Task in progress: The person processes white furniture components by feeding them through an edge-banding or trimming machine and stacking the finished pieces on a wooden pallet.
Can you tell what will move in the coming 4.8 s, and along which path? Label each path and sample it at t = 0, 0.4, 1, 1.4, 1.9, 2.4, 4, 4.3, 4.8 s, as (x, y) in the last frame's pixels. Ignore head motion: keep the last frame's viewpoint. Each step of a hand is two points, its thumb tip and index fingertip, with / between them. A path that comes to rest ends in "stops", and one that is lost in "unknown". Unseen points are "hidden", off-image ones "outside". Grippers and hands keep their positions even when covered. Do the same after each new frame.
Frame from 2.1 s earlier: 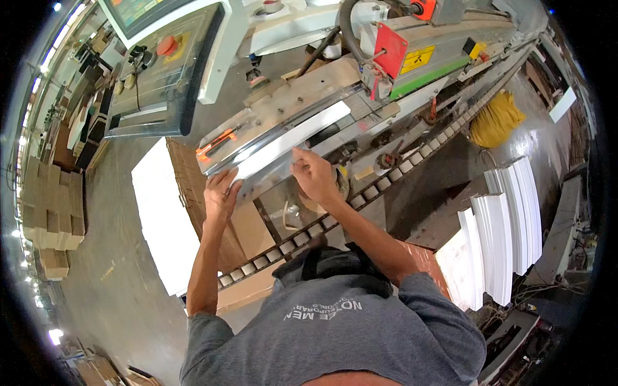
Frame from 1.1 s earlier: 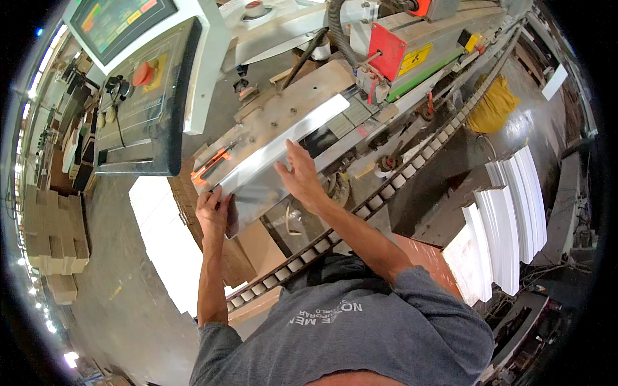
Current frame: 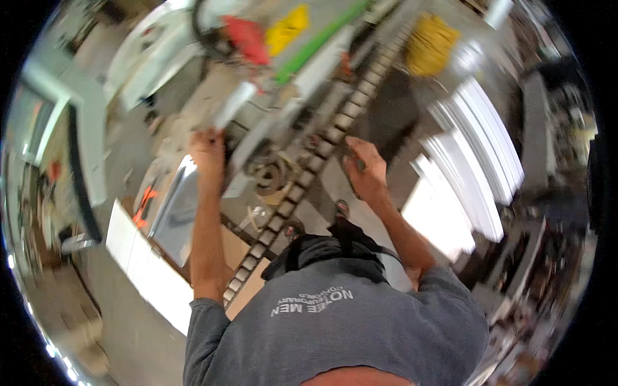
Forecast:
narrow white board: hidden (446, 194) (355, 190) (208, 186) (191, 173) (194, 167) hidden hidden hidden
narrow white board: hidden hidden hidden hidden hidden hidden (442, 194) (406, 185) (225, 182)
left hand: (220, 133)/(212, 132) (239, 136)/(234, 129) (301, 205)/(303, 184) (186, 237)/(175, 228) (171, 235)/(160, 231) (168, 231)/(161, 226) (264, 152)/(261, 140) (308, 188)/(310, 169) (197, 239)/(184, 229)
right hand: (347, 160)/(349, 140) (440, 202)/(450, 185) (382, 197)/(368, 173) (219, 197)/(202, 182) (197, 191)/(201, 171) (192, 189)/(198, 163) (437, 202)/(446, 186) (411, 198)/(413, 175) (227, 216)/(213, 197)

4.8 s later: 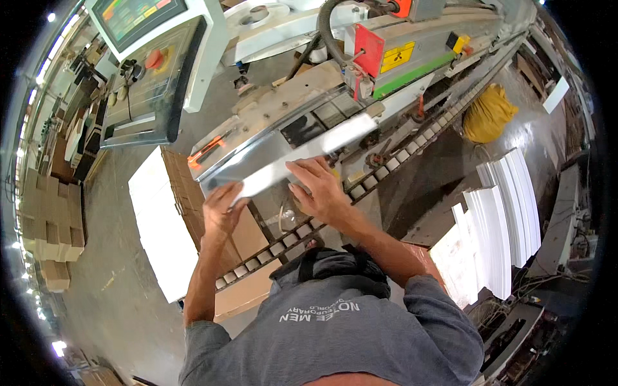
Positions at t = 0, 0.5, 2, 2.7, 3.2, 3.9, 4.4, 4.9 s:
narrow white board: (303, 156) (271, 139) (323, 104) hidden hidden hidden hidden hidden
narrow white board: hidden hidden (474, 228) (452, 227) (329, 161) (261, 137) (283, 120) (318, 102)
left hand: (247, 200)/(241, 185) (224, 183)/(217, 175) (305, 120)/(300, 113) (359, 173)/(367, 159) (266, 199)/(266, 178) (213, 189)/(205, 180) (230, 176)/(224, 166) (273, 144)/(268, 136)
right hand: (295, 185)/(292, 163) (268, 156)/(276, 151) (410, 181)/(414, 165) (449, 241)/(453, 226) (315, 186)/(305, 163) (263, 156)/(274, 143) (282, 141)/(289, 132) (320, 116)/(328, 106)

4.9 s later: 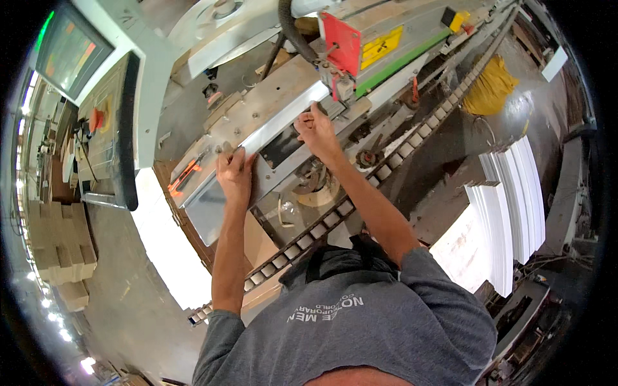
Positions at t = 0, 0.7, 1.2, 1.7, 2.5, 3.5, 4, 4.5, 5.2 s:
narrow white board: hidden (500, 229) (502, 222) (312, 200) (240, 156) (284, 116) (299, 100) hidden hidden
narrow white board: hidden hidden hidden hidden hidden hidden hidden (495, 228) (328, 201)
left hand: (251, 157)/(243, 151) (288, 126)/(283, 116) (294, 167)/(292, 156) (257, 227)/(255, 213) (202, 208)/(192, 202) (247, 158)/(240, 154) (283, 123)/(277, 115) (316, 153)/(314, 143) (270, 226)/(267, 206)
right hand: (296, 121)/(306, 106) (496, 218)/(511, 208) (494, 227)/(506, 211) (289, 216)/(275, 197) (236, 181)/(247, 158) (291, 124)/(302, 104) (434, 188)/(441, 171) (496, 233)/(507, 218) (315, 214)/(299, 193)

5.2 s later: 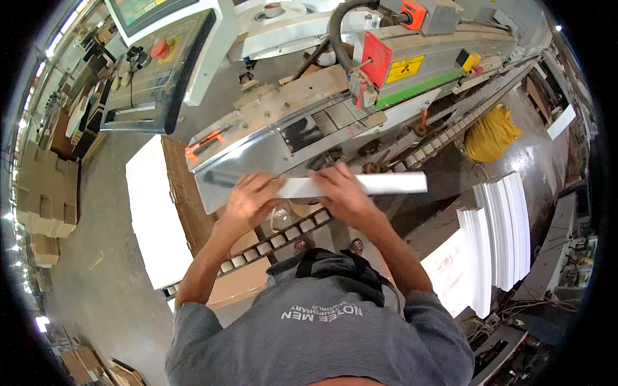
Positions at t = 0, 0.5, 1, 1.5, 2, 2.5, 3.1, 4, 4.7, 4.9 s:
narrow white board: (340, 185) (271, 141) (263, 138) (289, 125) (320, 110) (333, 99) hidden hidden hidden hidden
narrow white board: hidden hidden hidden hidden hidden (483, 247) (467, 221) (265, 144) (266, 136) (284, 128)
left hand: (278, 202)/(282, 181) (222, 178)/(220, 168) (205, 183)/(201, 175) (232, 165)/(229, 157) (283, 135)/(279, 128) (321, 139)/(320, 128) (369, 199)/(377, 180) (216, 182)/(212, 173) (208, 179)/(203, 170) (224, 169)/(219, 160)
right hand: (323, 199)/(314, 175) (268, 165)/(277, 145) (260, 157)/(274, 138) (289, 136)/(303, 119) (338, 146)/(343, 129) (475, 242)/(490, 229) (466, 236)/(471, 216) (270, 160)/(282, 143) (265, 150)/(276, 138) (286, 139)/(295, 129)

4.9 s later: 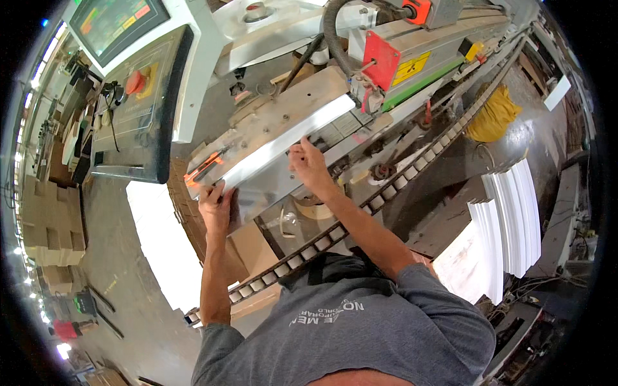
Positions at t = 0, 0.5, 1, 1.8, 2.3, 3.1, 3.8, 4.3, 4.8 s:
narrow white board: (287, 140) (313, 121) (334, 107) hidden hidden hidden hidden hidden hidden
narrow white board: hidden hidden (495, 238) (419, 223) (278, 167) (261, 158) (304, 128) (328, 113) hidden
left hand: (229, 191)/(223, 182) (279, 153)/(273, 147) (320, 129)/(316, 118) (370, 223)/(383, 202) (230, 215)/(223, 203) (207, 209)/(202, 202) (258, 167)/(256, 163) (310, 133)/(307, 131) (321, 161)/(323, 154)
right hand: (291, 152)/(298, 139) (347, 147)/(346, 127) (485, 230)/(501, 216) (410, 230)/(406, 210) (285, 196)/(289, 172) (270, 163)/(274, 166) (317, 128)/(323, 130) (407, 192)/(407, 177) (485, 250)/(496, 237)

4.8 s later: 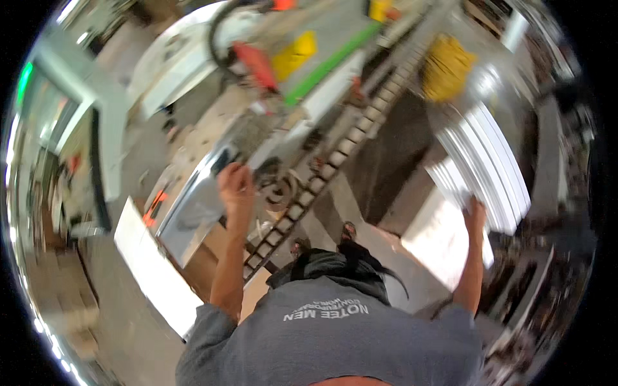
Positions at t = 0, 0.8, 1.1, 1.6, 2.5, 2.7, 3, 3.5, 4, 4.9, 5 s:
narrow white board: (466, 201) (258, 213) (203, 196) (193, 188) (222, 147) (234, 135) (232, 118) hidden hidden hidden hidden
narrow white board: hidden hidden hidden hidden hidden hidden hidden (458, 201) (319, 211) (194, 188) (194, 189)
left hand: (243, 175)/(242, 169) (223, 247)/(214, 231) (187, 246)/(178, 236) (169, 246)/(160, 240) (199, 191)/(193, 186) (214, 171)/(209, 167) (221, 141)/(214, 135) (243, 166)/(238, 156) (267, 231)/(265, 210) (169, 243)/(161, 239) (169, 242)/(160, 238)
right hand: (460, 208)/(468, 191) (252, 229)/(233, 213) (210, 222)/(209, 198) (192, 206)/(203, 181) (233, 151)/(237, 128) (275, 169)/(273, 149) (401, 181)/(408, 163) (456, 212)/(461, 195) (313, 219)/(296, 199) (194, 209)/(201, 186) (193, 211)/(200, 187)

